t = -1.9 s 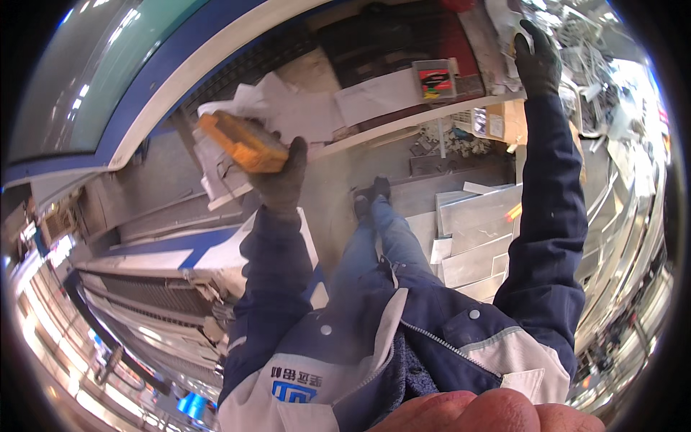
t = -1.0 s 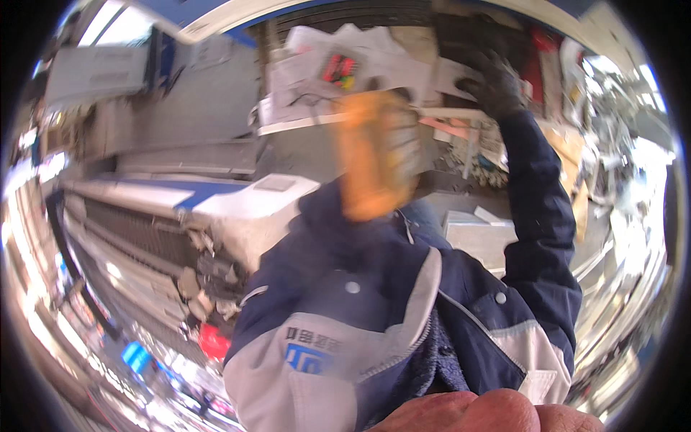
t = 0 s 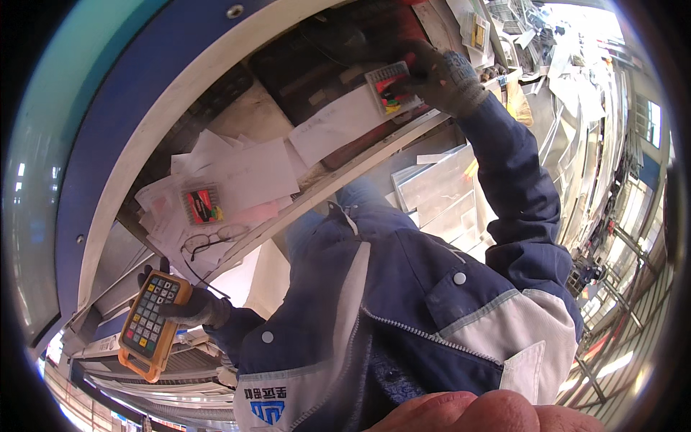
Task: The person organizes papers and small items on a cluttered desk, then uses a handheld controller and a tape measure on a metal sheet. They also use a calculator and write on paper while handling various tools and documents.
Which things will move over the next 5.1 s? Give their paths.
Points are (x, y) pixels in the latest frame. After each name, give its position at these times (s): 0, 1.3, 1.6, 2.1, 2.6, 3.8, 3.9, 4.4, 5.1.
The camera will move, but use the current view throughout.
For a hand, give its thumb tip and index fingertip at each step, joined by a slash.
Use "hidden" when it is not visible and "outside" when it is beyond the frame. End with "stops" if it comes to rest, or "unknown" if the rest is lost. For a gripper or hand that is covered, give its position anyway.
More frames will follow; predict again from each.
orange handheld keypad controller: (153, 320) (138, 306) (130, 303) (123, 292) (131, 300) (133, 311) stops
white paper sheet: (475, 32) (475, 32) (475, 32) outside (484, 33) (484, 33) (484, 33) (523, 32) (483, 3)
left hand: (159, 307)/(140, 290) (148, 290)/(133, 272) (151, 286)/(133, 272) (137, 271)/(124, 264) (143, 278)/(129, 275) (147, 279)/(134, 289) (147, 279)/(134, 288) (146, 284)/(132, 291) (150, 285)/(133, 287)
right hand: (400, 83)/(398, 50) outside (369, 42)/(397, 12) (442, 22)/outside (448, 43)/(470, 8) (469, 64)/(471, 26) (466, 70)/(469, 29) (502, 24)/(503, 5) (460, 21)/outside

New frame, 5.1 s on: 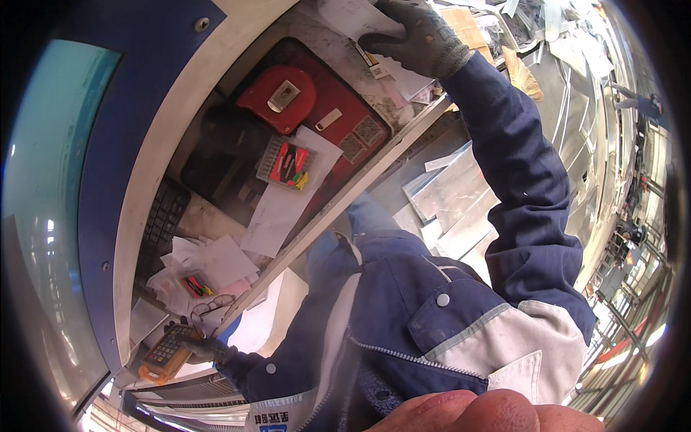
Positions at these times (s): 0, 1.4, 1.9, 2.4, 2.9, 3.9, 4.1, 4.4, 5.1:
orange handheld keypad controller: (168, 352) (168, 351) (168, 349) (167, 347) (168, 347) (170, 347) (172, 348) (177, 351) (179, 370)
white paper sheet: (358, 18) (431, 54) (418, 45) (441, 46) (440, 28) (413, 40) (412, 33) (389, 47) (389, 47)
clear plastic case with yellow label: hidden (398, 27) (378, 15) (397, 26) (380, 31) (380, 31) hidden hidden hidden
left hand: (177, 334)/(166, 335) (178, 333)/(165, 336) (177, 330)/(164, 334) (177, 329)/(164, 332) (176, 328)/(165, 330) (181, 326)/(167, 323) (182, 327)/(169, 324) (183, 334)/(164, 342) (185, 381)/(164, 339)
right hand: (367, 41)/outside (416, 1)/outside outside outside outside (426, 15)/(429, 6) (428, 14)/(430, 8) (437, 6)/outside (233, 246)/(186, 216)

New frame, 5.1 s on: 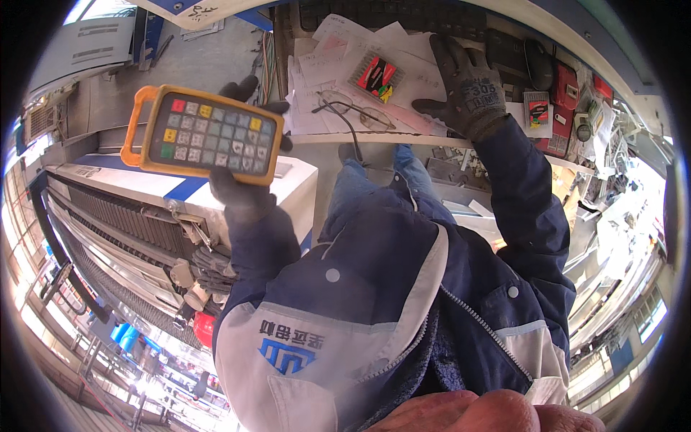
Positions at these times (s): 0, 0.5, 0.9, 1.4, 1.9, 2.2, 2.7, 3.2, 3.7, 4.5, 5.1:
orange handheld keypad controller: (209, 136) (293, 87) (276, 96) (191, 168) (188, 156) (192, 153) (189, 158) (192, 154) (194, 155) (196, 150) (232, 105)
stack of white and pink papers: (367, 78) (367, 78) (367, 78) (378, 76) (372, 81) (464, 46) (389, 88) (346, 102) (475, 67) (408, 127) (488, 143)
clear plastic case with red label: (377, 77) (361, 78) (495, 71) (515, 63) stops
left hand: (212, 153)/(230, 85) (293, 142)/(307, 74) (260, 135)/(307, 83) (188, 191)/(236, 109) (174, 196)/(217, 115) (178, 192)/(221, 114) (178, 201)/(223, 121) (166, 184)/(221, 124) (163, 195)/(211, 130) (181, 156)/(232, 108) (226, 142)/(273, 81)
right hand: (423, 97)/(433, 39) (358, 88)/(375, 58) (493, 66)/(511, 47) (428, 81)/(448, 36) (428, 89)/(436, 67) (521, 83)/(533, 44) (447, 96)/(448, 60) (420, 128)/(417, 99) (517, 110)/(525, 99) (489, 159)/(486, 123) (486, 207)/(495, 195)

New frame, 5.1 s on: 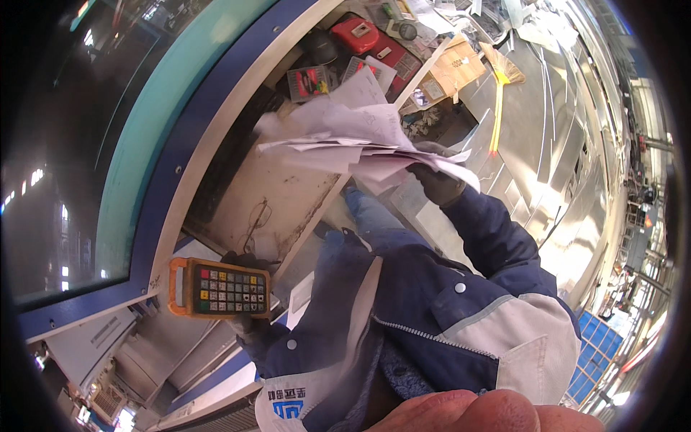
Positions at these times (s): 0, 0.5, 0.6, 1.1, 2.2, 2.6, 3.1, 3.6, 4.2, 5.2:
orange handheld keypad controller: (221, 289) (218, 287) (218, 287) (208, 292) (434, 99) (442, 84) (445, 79) (429, 63) (458, 119) (446, 95)
stack of white and pink papers: (356, 140) (370, 141) (368, 146) (398, 176) (458, 169) (447, 155) (446, 151) (470, 124) (464, 120) (452, 113)
taped cardboard box: (453, 67) (453, 67) (453, 67) (453, 67) (453, 67) (453, 67) (453, 67) (453, 67) (453, 67) (468, 68)
left hand: (236, 310)/(227, 255) (240, 309)/(218, 255) (240, 308)/(217, 256) (233, 313)/(203, 273) (445, 104)/(437, 105) (454, 91)/(445, 90) (457, 85)/(449, 86) (441, 73)/(432, 70) (451, 118)/(454, 109) (442, 83)/(454, 88)
right hand: (408, 169)/(404, 154) (395, 180)/(393, 167) (394, 185)/(391, 172) (409, 201)/(411, 191) (447, 193)/(450, 193) (437, 180)/(438, 182) (438, 176)/(438, 178) (450, 144)/(444, 147) (433, 134)/(434, 138) (415, 120)/(415, 122)

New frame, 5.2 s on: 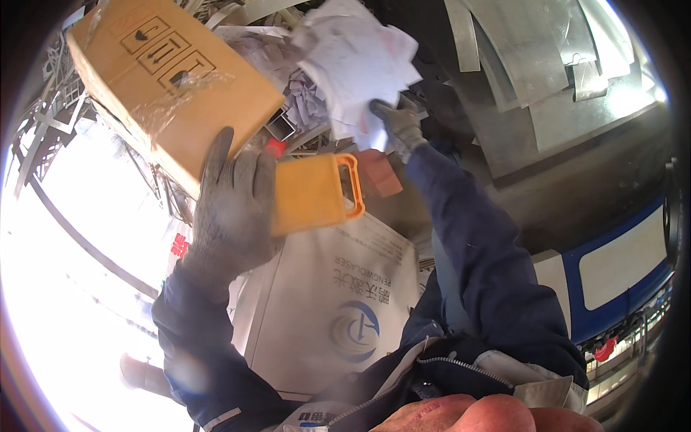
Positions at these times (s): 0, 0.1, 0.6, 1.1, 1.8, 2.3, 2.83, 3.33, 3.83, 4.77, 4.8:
orange handheld keypad controller: (311, 193) (313, 208) (364, 181) (482, 250) outside (409, 421) (413, 415) (411, 416) (411, 412) (420, 417) (421, 416)
stack of white and pink papers: (354, 67) (307, 69) (297, 86) hidden hidden hidden hidden hidden hidden hidden hidden
red tape measure: hidden hidden hidden hidden (311, 413) (311, 413) (298, 408) (313, 431) (301, 404) stops
taped cardboard box: (173, 86) (166, 90) (205, 133) (239, 392) stops
left hand: (280, 221)/(273, 158) (279, 232)/(273, 168) (338, 206)/(333, 152) (461, 296)/(461, 235) outside (420, 423)/(401, 415) (420, 416)/(404, 411) (421, 421)/(402, 409) (418, 415)/(404, 404) (421, 421)/(409, 405) (422, 420)/(410, 403)
right hand: (368, 105)/(371, 96) (332, 102)/(339, 95) (371, 129)/(366, 113) (484, 188)/(478, 190) (405, 388)/(392, 372) outside (309, 399)/(278, 406) (328, 423)/(291, 425) (314, 398)/(290, 393) outside outside

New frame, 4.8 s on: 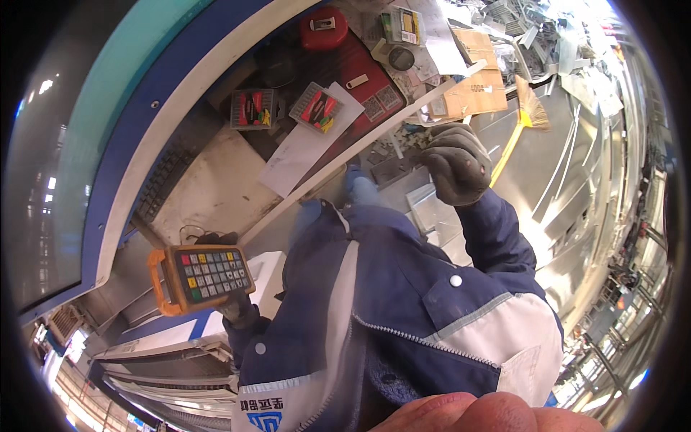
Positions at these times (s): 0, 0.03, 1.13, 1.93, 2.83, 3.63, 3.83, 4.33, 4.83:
orange handheld keypad controller: (203, 278) (206, 278) (208, 284) (207, 280) (200, 260) stops
clear plastic case with red label: (253, 109) (253, 109) (253, 109) (253, 109) (248, 107) (274, 120) stops
clear plastic case with red label: (317, 108) (317, 108) (317, 108) (317, 108) (317, 108) (328, 96) (350, 101) (347, 98) (344, 99)
long folded white paper: (304, 146) (304, 146) (295, 143) (358, 50) (273, 163) stops
left hand: (221, 280)/(194, 241) (221, 281)/(200, 240) (210, 287)/(212, 239) (207, 288)/(210, 236) (221, 279)/(201, 224) (229, 283)/(199, 222) (230, 286)/(197, 223) (226, 282)/(195, 225) (222, 279)/(193, 224)
right hand: (420, 159)/(424, 151) (427, 153)/(431, 147) (325, 122)/(306, 113) (365, 68)/(352, 47) (268, 118)/(252, 97) (328, 94)/(319, 65) (358, 97)/(350, 65) (352, 87)/(343, 67) (314, 57)/(321, 7)

